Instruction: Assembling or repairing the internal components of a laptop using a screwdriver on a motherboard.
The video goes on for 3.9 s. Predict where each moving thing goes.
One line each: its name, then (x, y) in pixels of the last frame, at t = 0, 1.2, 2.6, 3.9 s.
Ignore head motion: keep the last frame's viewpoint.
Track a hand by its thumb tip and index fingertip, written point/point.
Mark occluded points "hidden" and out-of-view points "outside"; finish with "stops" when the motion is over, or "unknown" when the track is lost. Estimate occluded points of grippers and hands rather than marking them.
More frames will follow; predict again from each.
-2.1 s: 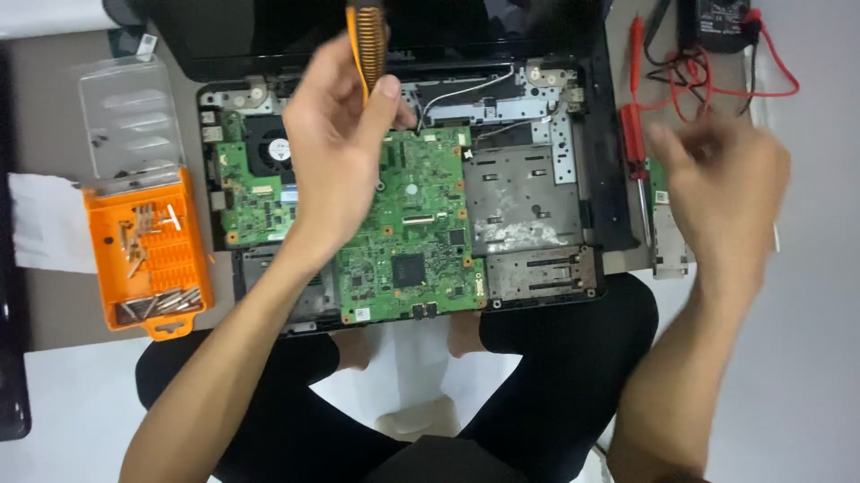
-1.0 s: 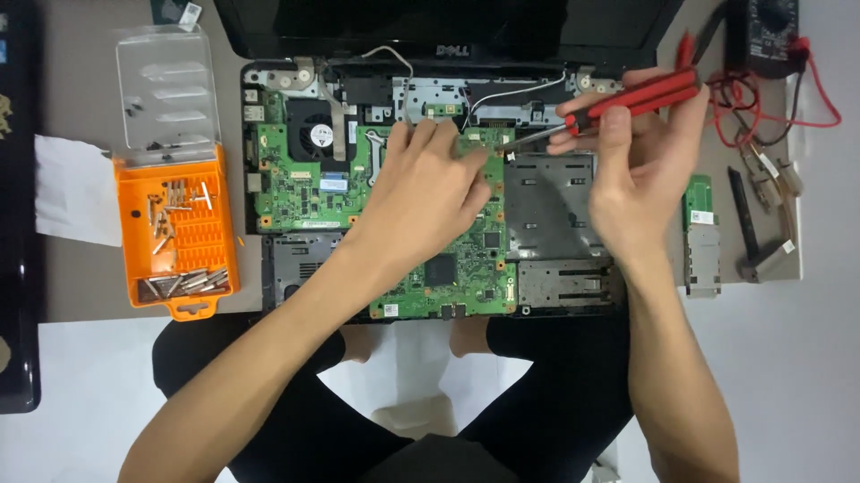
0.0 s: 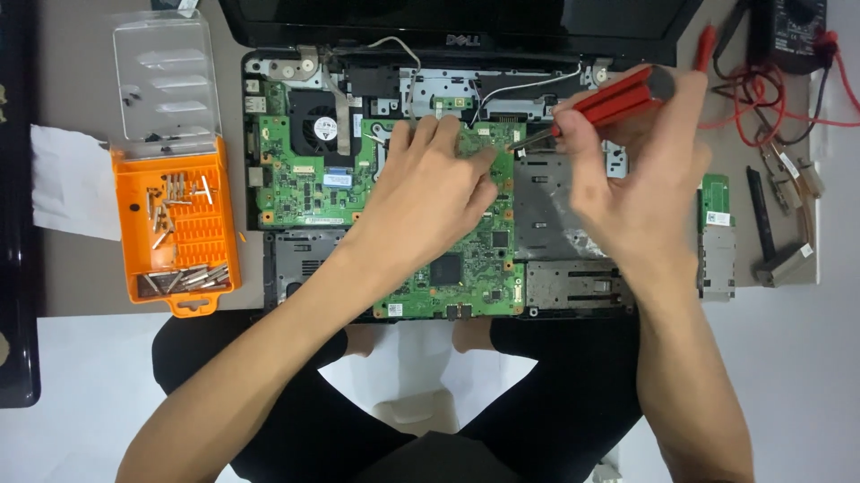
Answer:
orange and black screwdriver: hidden (389, 154) (401, 155) (493, 162)
red-handled screwdriver: (601, 111) (573, 94) (605, 99) (694, 181)
left hand: (481, 174)/(485, 153) (532, 127)/(564, 96) (582, 138)/(586, 120) (491, 184)/(519, 148)
right hand: (558, 111)/(621, 86) (623, 74)/(587, 42) (557, 82)/(627, 118) (669, 136)/(704, 166)

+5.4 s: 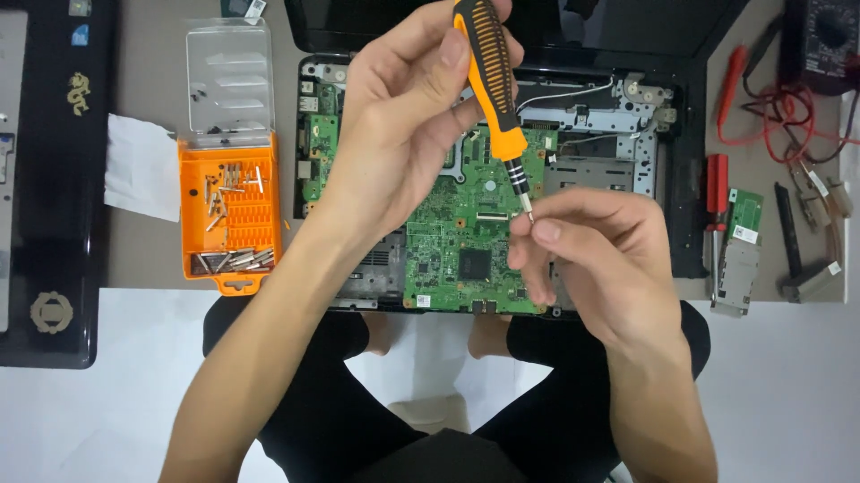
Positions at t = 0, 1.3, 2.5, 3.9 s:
orange and black screwdriver: (494, 91) (564, 146) (623, 126) (582, 126)
silver screwdriver bit: (529, 213) hidden (556, 155) hidden
left hand: (466, 51)/(504, 14) (569, 140)/(583, 97) (551, 173)/(542, 113) (540, 156)/(576, 139)
right hand: (535, 226)/(512, 225) (552, 188)/(553, 165) (591, 125)/(607, 116) (523, 144)/(590, 168)

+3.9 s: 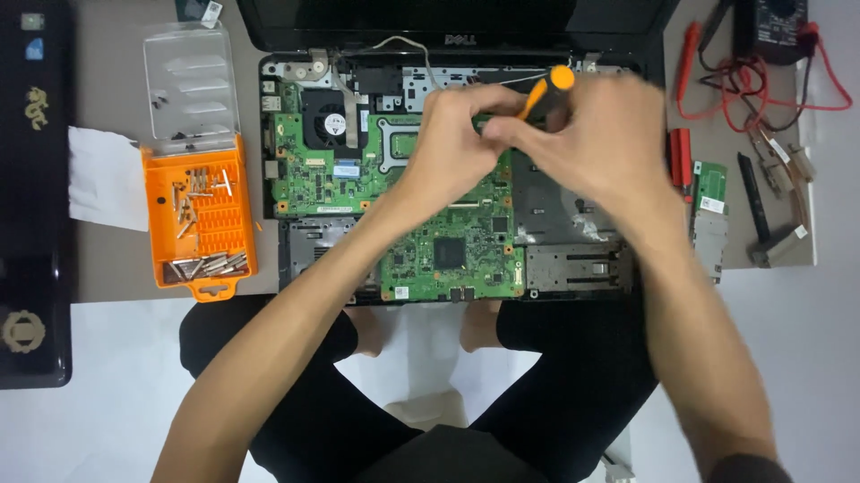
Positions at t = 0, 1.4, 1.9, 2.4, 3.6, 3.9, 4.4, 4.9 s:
orange and black screwdriver: (540, 102) (548, 104) (571, 94) (545, 86) (534, 112) (567, 102) (547, 111) (565, 109)
left hand: (502, 134)/(535, 114) (592, 157)/(581, 103) (553, 129)/(575, 124) (566, 136)/(562, 77) (544, 132)/(559, 128) (562, 143)/(556, 103) (530, 114)/(529, 135) (538, 133)/(549, 115)
right hand: (485, 125)/(552, 144) (550, 80)/(560, 73) (544, 80)/(561, 43) (540, 90)/(548, 66) (555, 72)/(516, 72) (531, 81)/(575, 84) (566, 74)/(537, 66) (515, 88)/(598, 133)

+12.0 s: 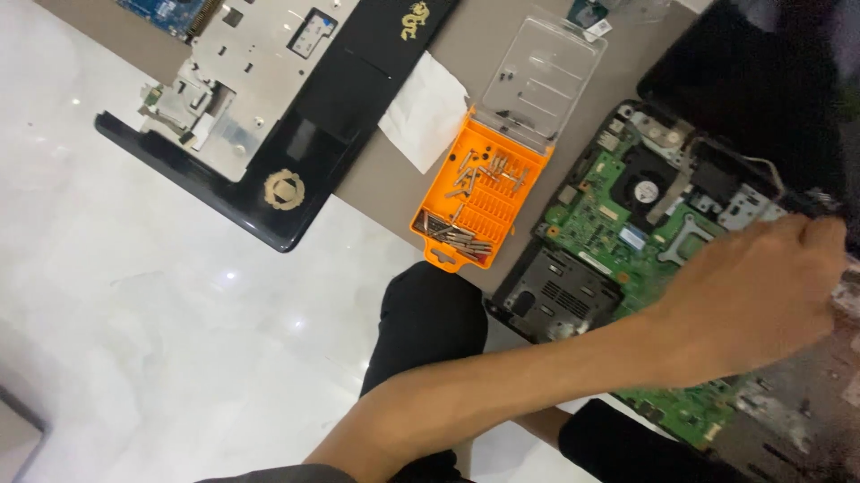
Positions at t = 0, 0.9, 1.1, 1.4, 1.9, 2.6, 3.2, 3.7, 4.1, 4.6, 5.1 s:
silver screwdriver bit: hidden hidden hidden hidden (499, 262) outside outside outside outside outside outside
left hand: (811, 302)/(832, 284) (762, 348)/(748, 352) (743, 330)/(719, 336) (506, 246)/(503, 233) (494, 259)/(484, 256) outside outside outside outside (750, 341)/(798, 327) (759, 340)/(798, 326)
right hand: (628, 275)/(612, 269) (476, 206)/(462, 215) (487, 161)/(482, 149) outside outside outside outside outside outside outside outside

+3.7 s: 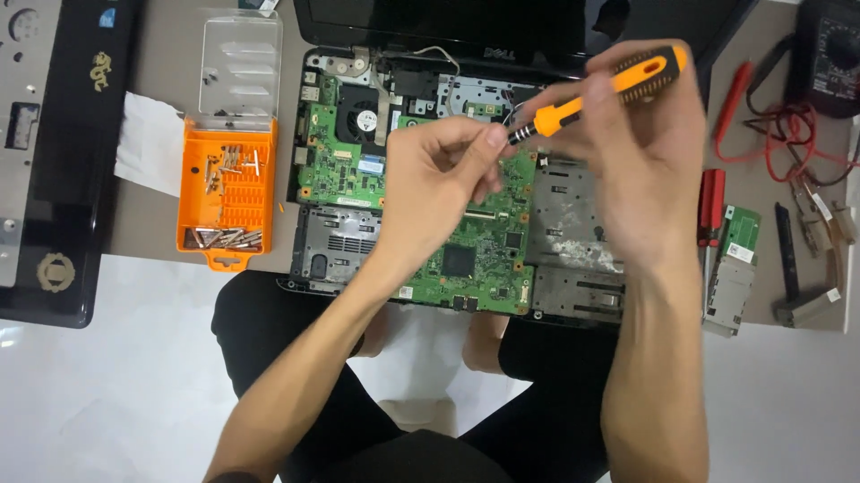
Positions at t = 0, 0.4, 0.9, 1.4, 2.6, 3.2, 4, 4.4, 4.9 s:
orange and black screwdriver: (598, 98) (622, 90) (591, 109) (588, 107) (589, 103) (568, 138) (578, 113) (585, 112) (582, 122)
silver screwdriver bit: (505, 142) (551, 134) (535, 151) (533, 150) (531, 147) hidden hidden hidden hidden
left hand: (506, 133)/(517, 156) (501, 157)/(516, 141) (481, 203)/(504, 173) (485, 199)/(504, 172) (487, 203)/(504, 172) (483, 168)/(516, 139) (590, 134)/(591, 96) (589, 146)/(584, 97) (583, 145)/(573, 124)
right hand: (584, 83)/(586, 73) (574, 91)/(619, 93) (554, 111)/(594, 108) (550, 109)/(592, 109) (552, 104)/(587, 99) (532, 123)/(562, 157) (593, 107)/(582, 72) (585, 99)/(595, 91) (585, 113)/(576, 97)

